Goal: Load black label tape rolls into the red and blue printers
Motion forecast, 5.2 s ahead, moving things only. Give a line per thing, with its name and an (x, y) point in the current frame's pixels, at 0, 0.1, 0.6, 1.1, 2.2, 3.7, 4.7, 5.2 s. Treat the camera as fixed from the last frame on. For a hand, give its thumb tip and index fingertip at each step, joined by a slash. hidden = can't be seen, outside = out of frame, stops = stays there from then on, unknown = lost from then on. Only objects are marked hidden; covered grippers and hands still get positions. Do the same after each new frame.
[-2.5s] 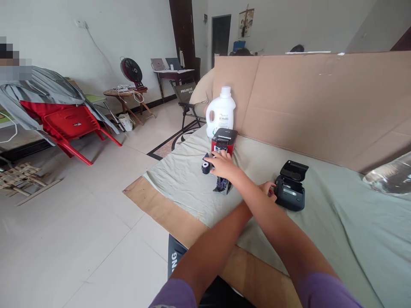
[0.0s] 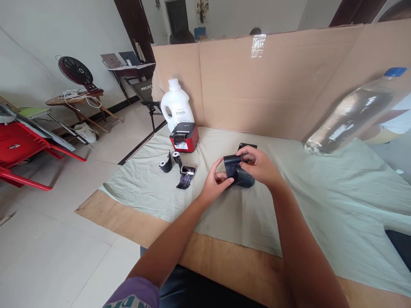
dark blue label printer: (245, 175) (245, 175) (245, 175) (245, 175) (241, 170) (310, 163) (338, 169) (333, 169)
black label tape roll with long wide tail: (232, 163) (236, 159) (245, 157) (245, 166) (244, 183) (310, 181) (343, 194) (349, 185)
left hand: (235, 178)/(223, 158) (240, 185)/(227, 159) (247, 187)/(245, 193) (251, 189)/(255, 201) (251, 201)/(249, 220) (312, 164)/(305, 172) (229, 142)/(228, 138) (176, 132)/(177, 138)
right hand: (241, 164)/(237, 157) (245, 161)/(242, 154) (253, 160)/(252, 153) (252, 165)/(250, 159) (250, 161)/(249, 159) (336, 157)/(322, 156) (346, 155)/(348, 146) unknown

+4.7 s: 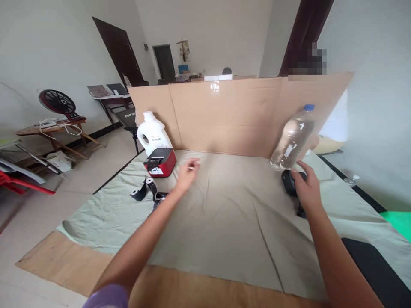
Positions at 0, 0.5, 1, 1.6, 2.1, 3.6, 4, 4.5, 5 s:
red and black label printer: (161, 163) (159, 161) (187, 157) (214, 190) (214, 192) stops
black label tape roll with long wide tail: (301, 205) (305, 196) stops
black label tape roll with curled tail: hidden hidden (181, 164) (210, 197) (209, 200) (210, 203) (210, 200) (208, 200) (212, 193)
left hand: (197, 166)/(197, 161) (150, 159)/(151, 164) (170, 159)/(174, 153) (198, 202)/(196, 185) (196, 202)/(197, 187) (196, 201)/(200, 193) stops

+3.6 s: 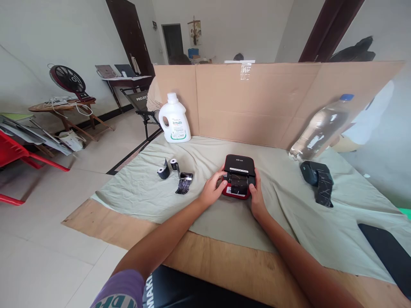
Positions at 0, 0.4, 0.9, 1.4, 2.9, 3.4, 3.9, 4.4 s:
black label tape roll with curled tail: (238, 184) (238, 182) (236, 181) (236, 176) (179, 157) (187, 156) stops
left hand: (225, 181)/(228, 174) (225, 182)/(227, 172) (225, 181)/(227, 172) (224, 181)/(227, 171) (235, 192)/(228, 168) stops
right hand: (250, 184)/(255, 169) (252, 184)/(255, 169) (250, 168)/(244, 167) (237, 174)/(234, 173) (176, 159)/(174, 155) (175, 167)/(173, 160) (180, 160)/(179, 154) (177, 170)/(175, 165)

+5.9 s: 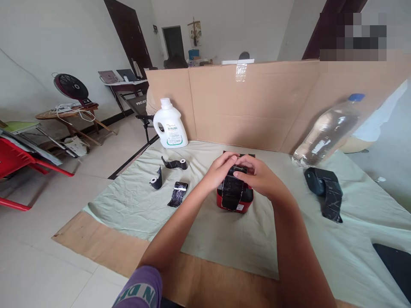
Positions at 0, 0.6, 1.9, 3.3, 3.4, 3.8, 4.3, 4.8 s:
black label tape roll with curled tail: (182, 164) (182, 164) (182, 164) (181, 162) (182, 164) (180, 166) (172, 172) (171, 174)
black label tape roll with white core: (238, 172) (234, 181) (238, 181) stops
left hand: (236, 156)/(241, 158) (231, 178)/(231, 177) (224, 178)/(223, 179) (188, 164)/(189, 157) (183, 167)/(186, 160) (181, 166)/(182, 161) (174, 174)/(176, 168) (213, 173)/(212, 175)
right hand: (236, 174)/(233, 169) (236, 181)/(231, 180) (250, 184)/(252, 173) (253, 184)/(250, 178) (253, 184)/(249, 178) (254, 184)/(249, 178) (254, 185)/(250, 179) (248, 201)/(251, 184)

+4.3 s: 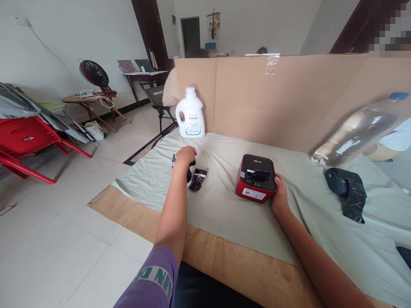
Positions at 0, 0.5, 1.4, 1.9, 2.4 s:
red and black label printer: (256, 179) (257, 179) (195, 137) (192, 139) (197, 136)
black label tape roll with white core: (259, 175) (261, 174) (196, 134) (192, 136) hidden
left hand: (195, 161)/(197, 156) (238, 162)/(234, 165) (188, 131)/(189, 129) (183, 132)/(183, 129) (270, 232)/(277, 219)
right hand: (276, 178)/(271, 173) (270, 192)/(273, 177) (191, 141)/(204, 131) (195, 143)/(204, 137) (345, 187)/(368, 183)

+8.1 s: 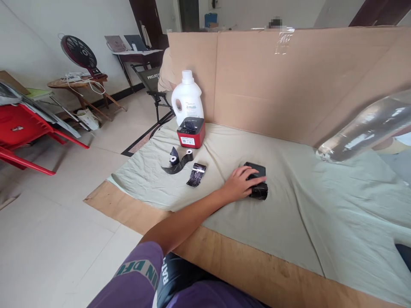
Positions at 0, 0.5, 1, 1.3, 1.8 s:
black label tape roll with long wide tail: (259, 191) (265, 202) (254, 201) stops
left hand: (251, 186)/(264, 178) (251, 189)/(271, 185) (249, 195)/(246, 165) (251, 192)/(249, 165) (249, 193)/(248, 169)

